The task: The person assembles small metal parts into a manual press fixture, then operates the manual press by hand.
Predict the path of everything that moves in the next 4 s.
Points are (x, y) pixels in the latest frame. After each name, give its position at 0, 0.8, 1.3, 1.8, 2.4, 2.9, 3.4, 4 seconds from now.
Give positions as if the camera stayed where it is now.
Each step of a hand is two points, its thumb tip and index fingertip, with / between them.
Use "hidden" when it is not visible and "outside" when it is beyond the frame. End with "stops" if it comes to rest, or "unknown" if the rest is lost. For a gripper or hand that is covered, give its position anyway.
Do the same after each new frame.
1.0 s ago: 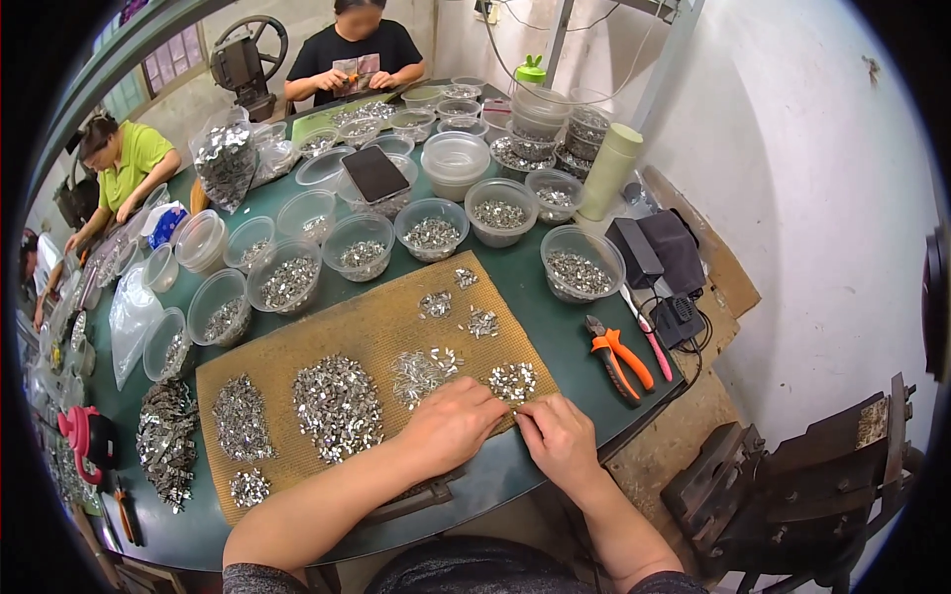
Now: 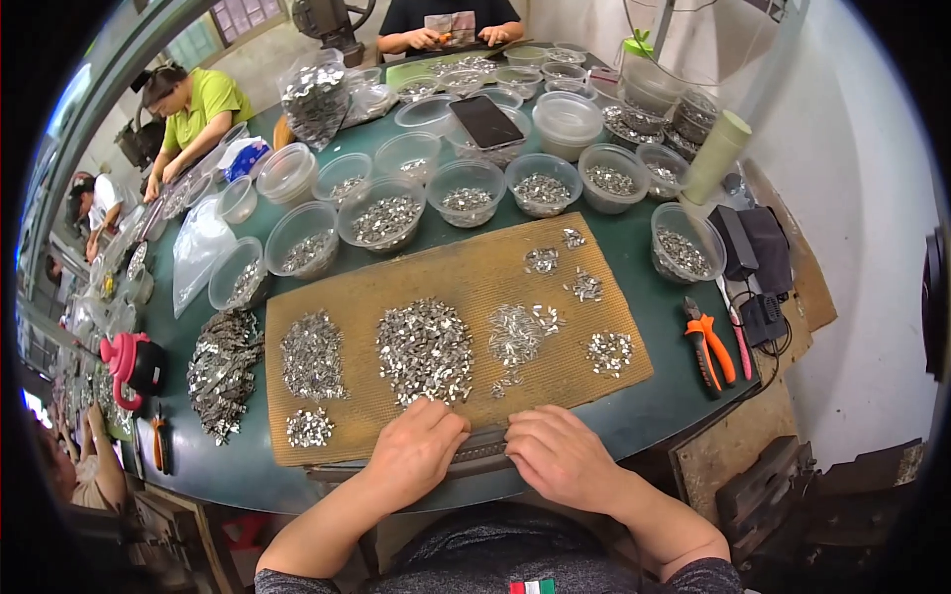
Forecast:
left hand: (464, 437)/(462, 430) (449, 442)/(448, 437) (470, 462)/(467, 455) (437, 470)/(436, 459) (380, 469)/(374, 459) (355, 465)/(348, 459) (283, 463)/(276, 458) (270, 472)/(263, 460)
right hand: (518, 453)/(516, 446) (604, 383)/(606, 377) (593, 389)/(598, 385) (474, 464)/(471, 456) (454, 468)/(449, 462) (459, 462)/(452, 455) (362, 453)/(348, 441) (302, 466)/(275, 451)

